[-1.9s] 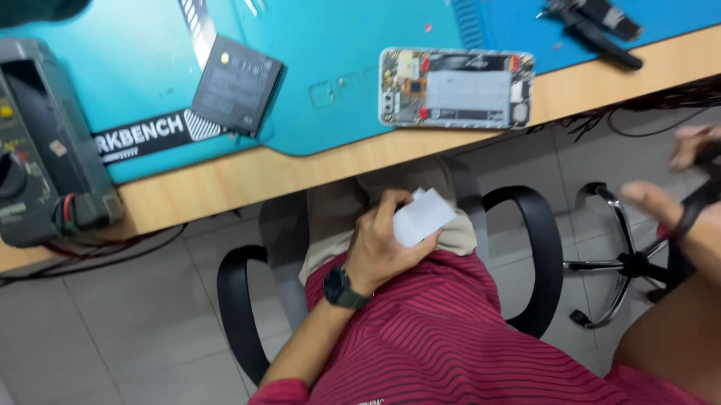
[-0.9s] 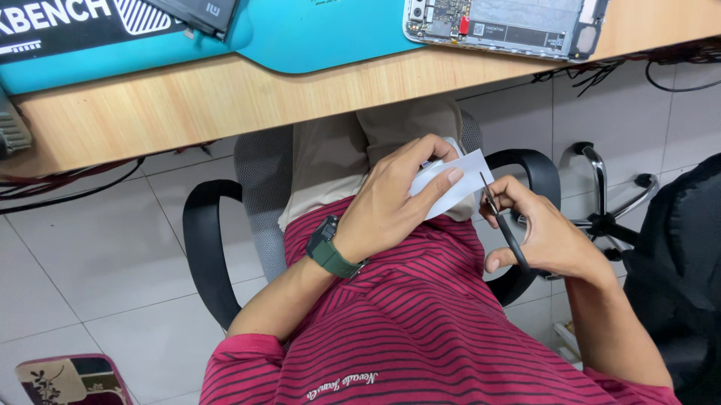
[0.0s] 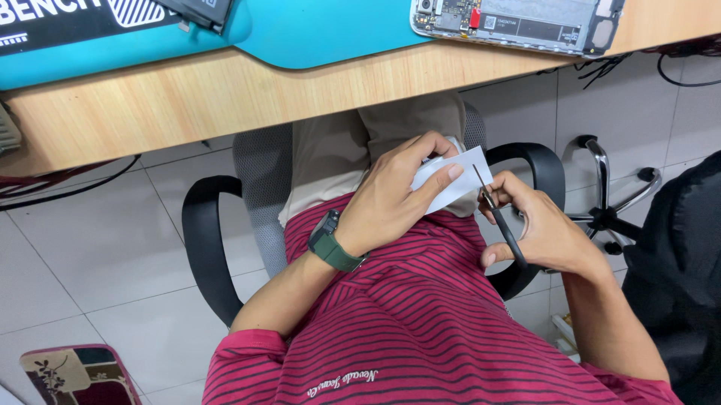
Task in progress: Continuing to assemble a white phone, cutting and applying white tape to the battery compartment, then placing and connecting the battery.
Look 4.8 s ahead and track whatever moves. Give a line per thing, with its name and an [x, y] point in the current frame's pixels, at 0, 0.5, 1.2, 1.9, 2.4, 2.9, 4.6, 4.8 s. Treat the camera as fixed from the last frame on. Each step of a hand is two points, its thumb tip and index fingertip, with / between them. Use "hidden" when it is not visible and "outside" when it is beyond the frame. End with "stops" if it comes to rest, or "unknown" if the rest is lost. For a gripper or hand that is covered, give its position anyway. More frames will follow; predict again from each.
roll of white tape: [437, 175] [433, 172] [425, 175] [415, 186] [385, 184] [412, 187] stops
black and pink scissors: [495, 211] [490, 206] [478, 200] [488, 204] [506, 205] [523, 203] outside outside
strip of white tape: hidden hidden [465, 159] [461, 172] [465, 182] [473, 184] [455, 145] [459, 180]
left hand: [457, 172]/[451, 171] [454, 164]/[452, 163] [445, 165]/[445, 162] [438, 187]/[433, 182] [427, 198]/[428, 180] [455, 218]/[454, 177] [426, 184]/[426, 156] [446, 205]/[453, 178]
right hand: [478, 268]/[485, 210] [470, 266]/[480, 212] [457, 248]/[472, 221] [465, 233]/[499, 211] [553, 217]/[541, 196] [570, 204]/[556, 185] [537, 165]/[559, 94] [473, 192]/[474, 171]

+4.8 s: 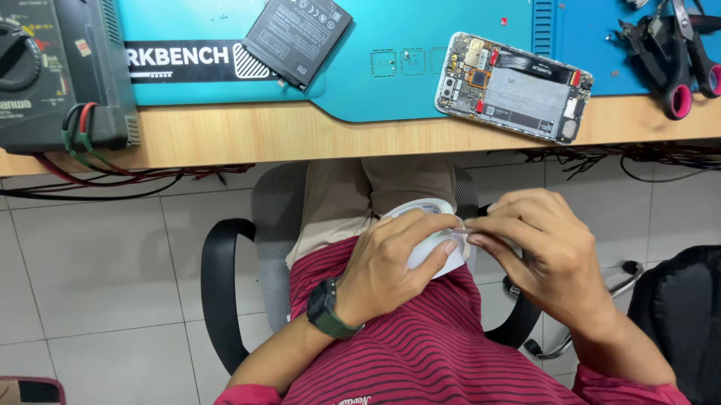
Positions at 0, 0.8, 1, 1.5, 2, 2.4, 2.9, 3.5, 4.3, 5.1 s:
roll of white tape: [424, 233] [414, 232] [409, 231] [403, 228] [404, 229] [404, 229] [404, 229] [402, 230] [404, 226] [421, 222]
strip of white tape: [462, 232] [559, 101] [528, 88] [523, 85] [524, 85] [523, 85] [523, 87] [523, 88] [538, 88] [529, 91]
left hand: [451, 249]/[457, 228] [442, 259]/[448, 256] [440, 258]/[443, 252] [434, 254]/[440, 244] [433, 255]/[440, 244] [434, 253]/[440, 243] [433, 253]/[441, 241] [432, 255]/[441, 239] [433, 254]/[440, 243] [429, 254]/[425, 204]
right hand: [472, 243]/[474, 225] [580, 108]/[588, 60] [541, 96]/[564, 48] [535, 91]/[561, 51] [535, 93]/[561, 51] [532, 90]/[558, 55] [526, 93]/[556, 62] [527, 96]/[579, 67] [468, 158]/[511, 86] [449, 238]/[462, 202]

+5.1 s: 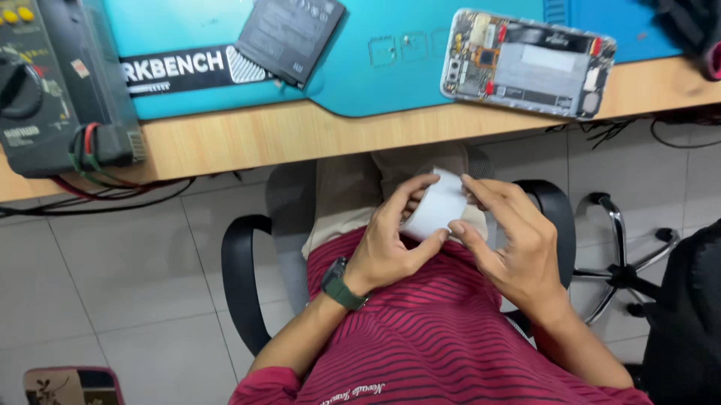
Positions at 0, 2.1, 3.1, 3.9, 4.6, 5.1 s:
roll of white tape: [434, 206] [424, 203] [438, 206] [443, 215] [421, 232] outside
black and pink scissors: hidden [719, 221] [505, 240] [498, 244] [597, 246] [614, 183]
strip of white tape: hidden hidden hidden hidden [552, 212] [599, 125]
left hand: [444, 239]/[438, 186] [450, 223]/[419, 195] [470, 235]/[459, 203] [471, 215]/[471, 200] [484, 272]/[480, 265] [230, 18]/outside
right hand: [464, 222]/[477, 183] [644, 229]/[701, 176] [499, 295]/[509, 259] [476, 284]/[497, 268] [585, 231]/[609, 243] [576, 182]/[628, 190]

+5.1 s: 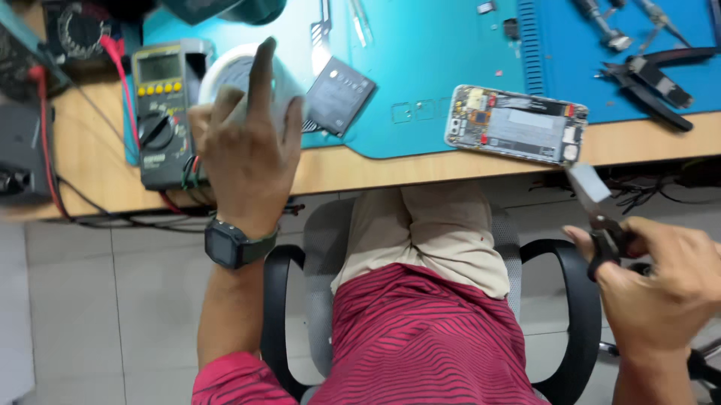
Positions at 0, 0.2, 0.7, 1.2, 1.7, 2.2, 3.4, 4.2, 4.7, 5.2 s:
roll of white tape: [250, 90] [261, 79] [249, 90] stops
black and pink scissors: [603, 228] [598, 226] [537, 242] [625, 209] [697, 100] [704, 98] stops
strip of white tape: [589, 182] [563, 176] [516, 221] [429, 202] [467, 195] [520, 194] [529, 142] [529, 142] [528, 141] [508, 139]
left hand: [299, 101]/[268, 50] [305, 100]/[286, 52] [504, 224]/[516, 208] [408, 209]/[395, 178] [452, 209]/[446, 155] [506, 222]/[511, 161] [503, 169]/[491, 155] [499, 165]/[491, 151] [498, 165]/[492, 150] [509, 181]/[501, 145]
right hand: [576, 231]/[624, 238] [634, 248]/[625, 230] [605, 249]/[575, 234] [599, 250]/[669, 202] [714, 154]/outside [527, 215]/[527, 216] [525, 147]/[540, 157] [528, 141]/[539, 153] [529, 143]/[543, 155] [506, 141]/[535, 156]

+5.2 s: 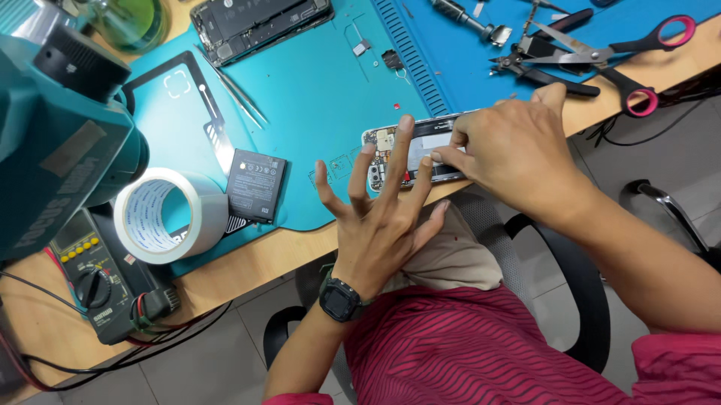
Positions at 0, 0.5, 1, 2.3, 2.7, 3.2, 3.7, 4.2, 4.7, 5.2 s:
strip of white tape: [435, 158] [449, 152] [446, 157] stops
left hand: [447, 203]/[425, 175] [437, 193]/[424, 190] [430, 190]/[437, 181] [420, 182]/[427, 180] [409, 185]/[429, 180] [413, 182]/[431, 180] [412, 182]/[430, 179] stops
right hand: [435, 159]/[468, 163] [456, 153]/[504, 133] [472, 189]/[470, 167] [442, 164]/[440, 154] [447, 160]/[451, 153] [444, 153]/[452, 153] [446, 151]/[448, 151] [450, 179]/[449, 156] [430, 187]/[446, 151] [441, 145]/[447, 148]

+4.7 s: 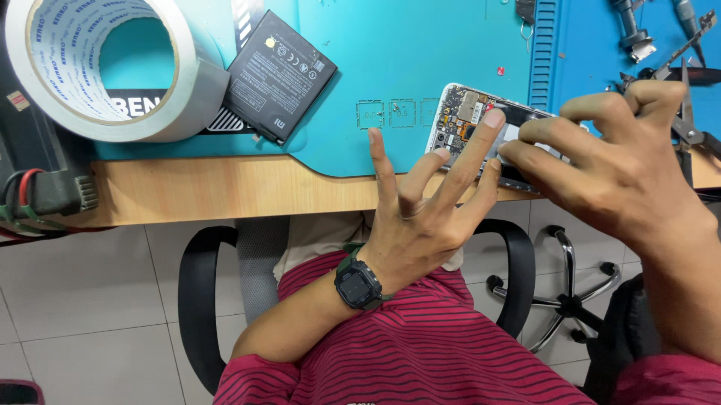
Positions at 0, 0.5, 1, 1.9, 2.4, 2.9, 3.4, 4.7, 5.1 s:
white tape backing paper: hidden hidden hidden hidden hidden [576, 156] [595, 91] [603, 66] [603, 66]
left hand: [468, 171]/[495, 171] [471, 166]/[491, 176] [459, 165]/[489, 177] [478, 165]/[482, 193] [454, 166]/[485, 184] [436, 175]/[503, 167] [470, 162]/[474, 173] [474, 158]/[485, 169] [476, 157]/[486, 169]
right hand: [482, 182]/[521, 152] [520, 141]/[522, 148] [498, 173]/[503, 159] [515, 166]/[504, 157] [556, 141]/[536, 163] [633, 142]/[619, 157] [637, 103]/[639, 95] [511, 121]/[517, 138] [505, 123]/[518, 139]

